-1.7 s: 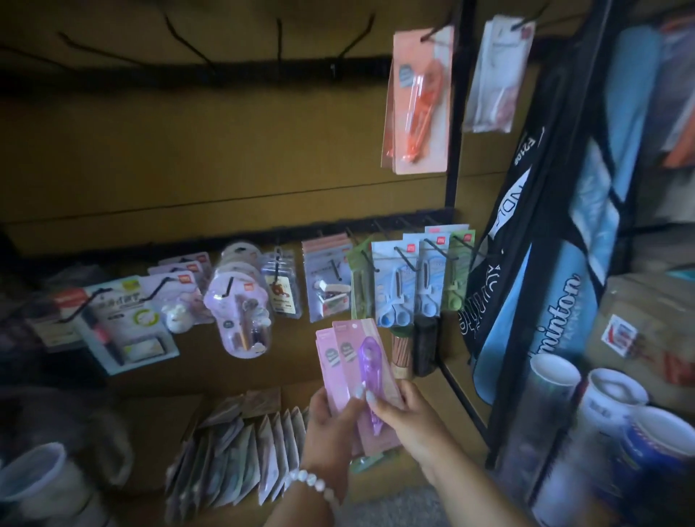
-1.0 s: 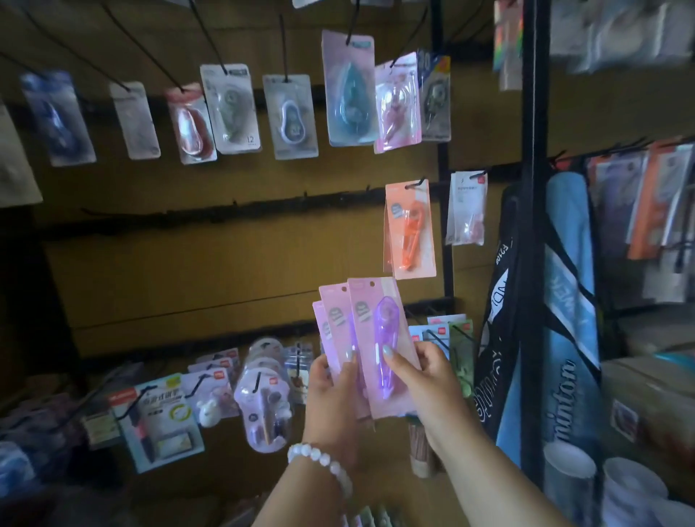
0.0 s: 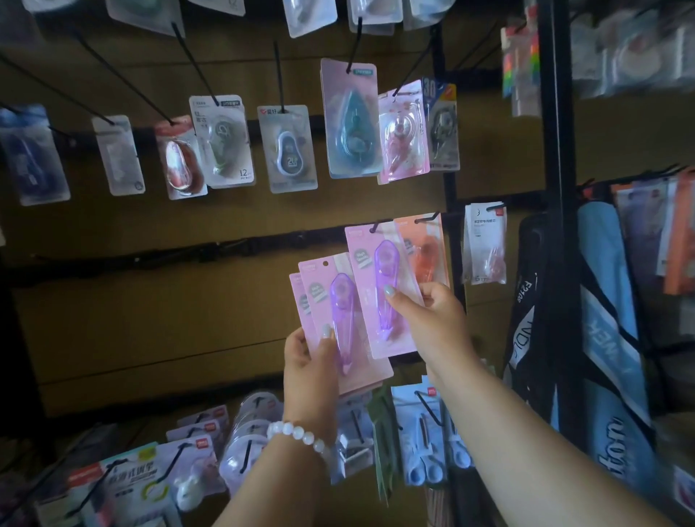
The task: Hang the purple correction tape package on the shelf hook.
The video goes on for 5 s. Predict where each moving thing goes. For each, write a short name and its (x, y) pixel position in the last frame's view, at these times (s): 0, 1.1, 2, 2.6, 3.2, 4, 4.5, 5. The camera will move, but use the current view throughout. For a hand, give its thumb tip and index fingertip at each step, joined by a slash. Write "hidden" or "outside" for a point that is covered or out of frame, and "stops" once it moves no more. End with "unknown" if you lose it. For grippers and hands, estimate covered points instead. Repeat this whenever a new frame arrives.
purple correction tape package: (386, 289) (348, 270) (348, 270) hidden hidden hidden hidden hidden
purple correction tape package: (343, 321) (343, 335) (380, 292) (356, 280) (343, 263) (343, 263) hidden hidden
purple correction tape package: (302, 308) (306, 326) (319, 336) (318, 339) (356, 315) (386, 289) (369, 279) (361, 274)
left hand: (327, 325)/(326, 322) (321, 328)/(323, 334) (294, 335)/(307, 332) (292, 336)/(305, 335) (330, 312)/(345, 319) (355, 305)/(360, 294) (336, 322)/(342, 315) (323, 339)/(332, 340)
right hand: (388, 285)/(402, 291) (361, 315)/(368, 336) (406, 275)/(408, 296) (381, 260)/(382, 274) (359, 283)/(376, 315) (388, 258)/(395, 282) (372, 253)/(388, 279) (369, 275)/(383, 297)

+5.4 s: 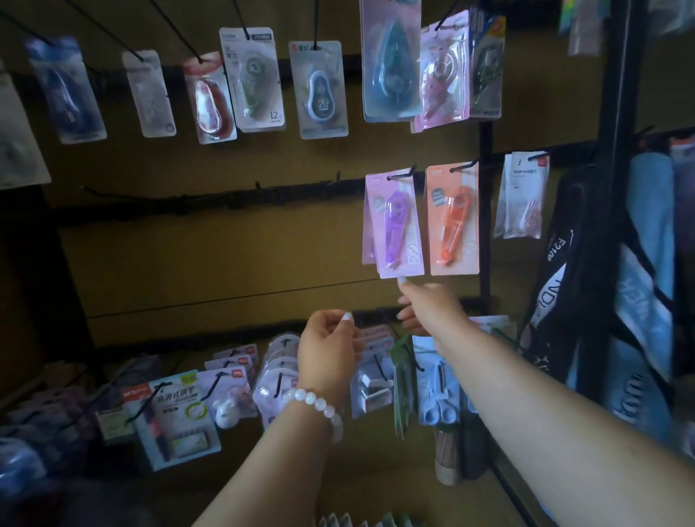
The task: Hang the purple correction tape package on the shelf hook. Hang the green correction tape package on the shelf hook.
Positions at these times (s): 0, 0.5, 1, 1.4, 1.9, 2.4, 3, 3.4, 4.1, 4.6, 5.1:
left hand: (342, 315)/(350, 317) (342, 462)/(340, 472) outside outside outside outside outside outside outside outside outside
right hand: (398, 276)/(398, 300) (374, 432)/(391, 461) (402, 499)/(418, 525) outside outside outside outside outside outside outside outside

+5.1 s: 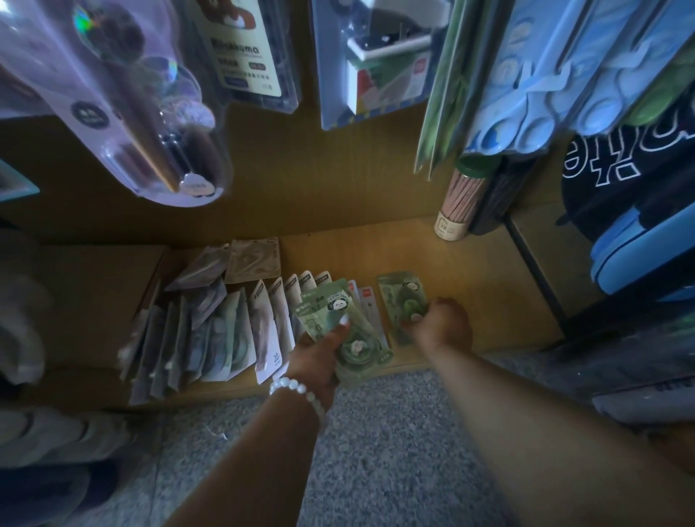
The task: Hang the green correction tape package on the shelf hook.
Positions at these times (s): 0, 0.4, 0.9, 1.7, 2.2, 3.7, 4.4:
green correction tape package: (345, 337) (346, 339) (324, 333) hidden hidden hidden hidden
green correction tape package: (405, 306) (387, 299) (377, 328) hidden hidden hidden hidden
left hand: (351, 320)/(348, 318) (344, 307)/(343, 316) (376, 318)/(351, 319) unknown
right hand: (396, 319)/(423, 314) (390, 316)/(409, 318) (378, 350)/(395, 294) unknown

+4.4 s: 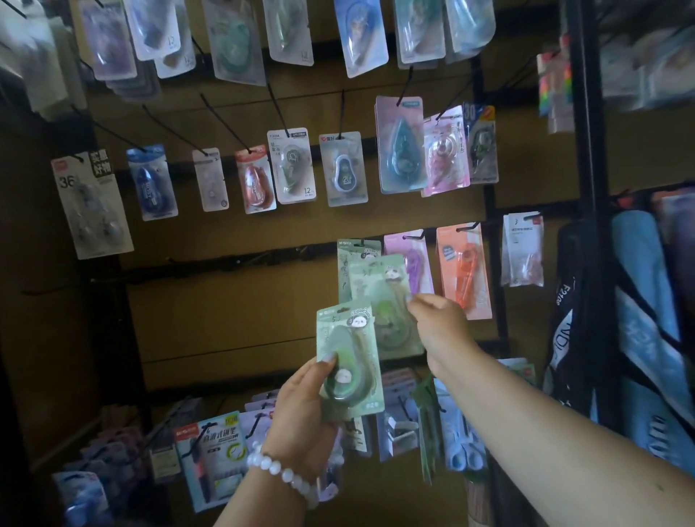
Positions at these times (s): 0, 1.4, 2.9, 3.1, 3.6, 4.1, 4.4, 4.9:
green correction tape package: (387, 306) (362, 277) hidden hidden hidden hidden hidden hidden
green correction tape package: (349, 362) (327, 354) (371, 283) (368, 281) (365, 276) stops
left hand: (334, 360)/(351, 358) (317, 348)/(324, 350) (359, 304)/(344, 282) (357, 308)/(344, 290) (345, 326)/(340, 317) (333, 347)/(331, 345) (337, 391)/(341, 392) outside
right hand: (405, 297)/(399, 296) (383, 270)/(384, 278) (373, 277)/(371, 283) (371, 272)/(375, 285) (366, 272)/(386, 287) (372, 292)/(389, 296) (374, 345)/(381, 352) (404, 510)/outside

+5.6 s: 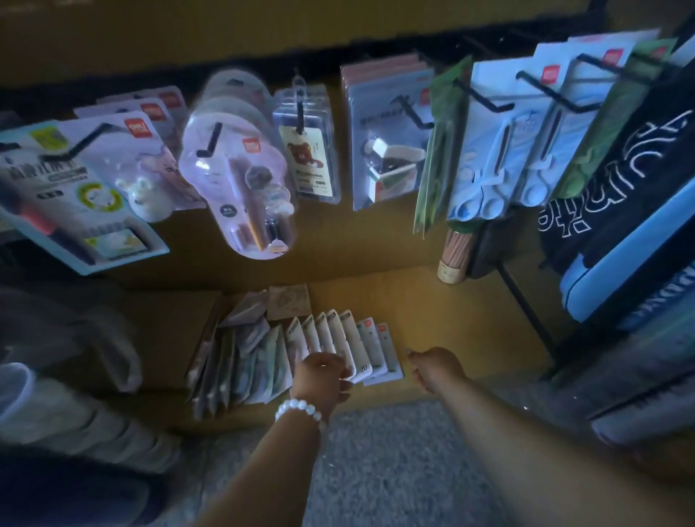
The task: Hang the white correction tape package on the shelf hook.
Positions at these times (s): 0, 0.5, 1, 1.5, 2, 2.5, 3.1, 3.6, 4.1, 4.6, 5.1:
white correction tape package: (371, 347) (371, 347) (371, 347) (371, 347) (369, 344) (369, 328) (334, 340) (334, 342) (336, 351) (331, 337) (308, 320)
white correction tape package: (388, 352) (388, 352) (388, 352) (388, 352) (388, 352) (388, 352) (388, 352) (388, 352) (394, 360) (365, 335) (344, 335)
left hand: (338, 359)/(345, 363) (344, 365)/(350, 368) (347, 360)/(351, 364) (347, 361)/(352, 367) (346, 364)/(350, 368) (354, 355)/(359, 357) (330, 345)/(329, 361) (329, 344)/(326, 364) (329, 354)/(327, 374) (335, 348)/(342, 350) (346, 324)/(339, 323)
right hand: (407, 351)/(413, 371) (388, 351)/(396, 368) (388, 347)/(392, 367) (396, 333)/(395, 357) (377, 340)/(372, 357) (395, 340)/(397, 348) (387, 314)/(384, 323) (391, 355)/(396, 341) (399, 397)/(400, 355) (367, 376)/(370, 318) (360, 323)/(367, 273)

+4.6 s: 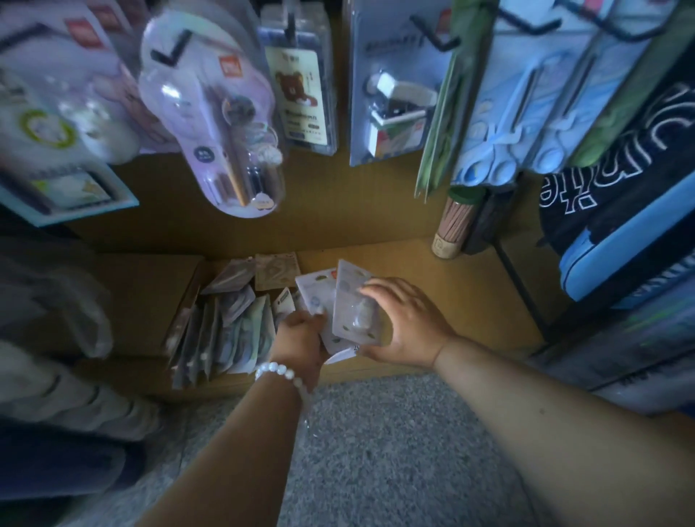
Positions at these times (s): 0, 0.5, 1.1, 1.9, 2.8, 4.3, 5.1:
white correction tape package: (319, 305) (296, 282) (130, 143) hidden hidden hidden hidden
white correction tape package: (357, 303) (333, 309) hidden hidden hidden hidden hidden
left hand: (323, 317)/(330, 319) (337, 291)/(328, 290) (250, 202)/(246, 189) unknown
right hand: (356, 347)/(362, 288) (353, 288)/(362, 235) (317, 201)/(329, 171) unknown

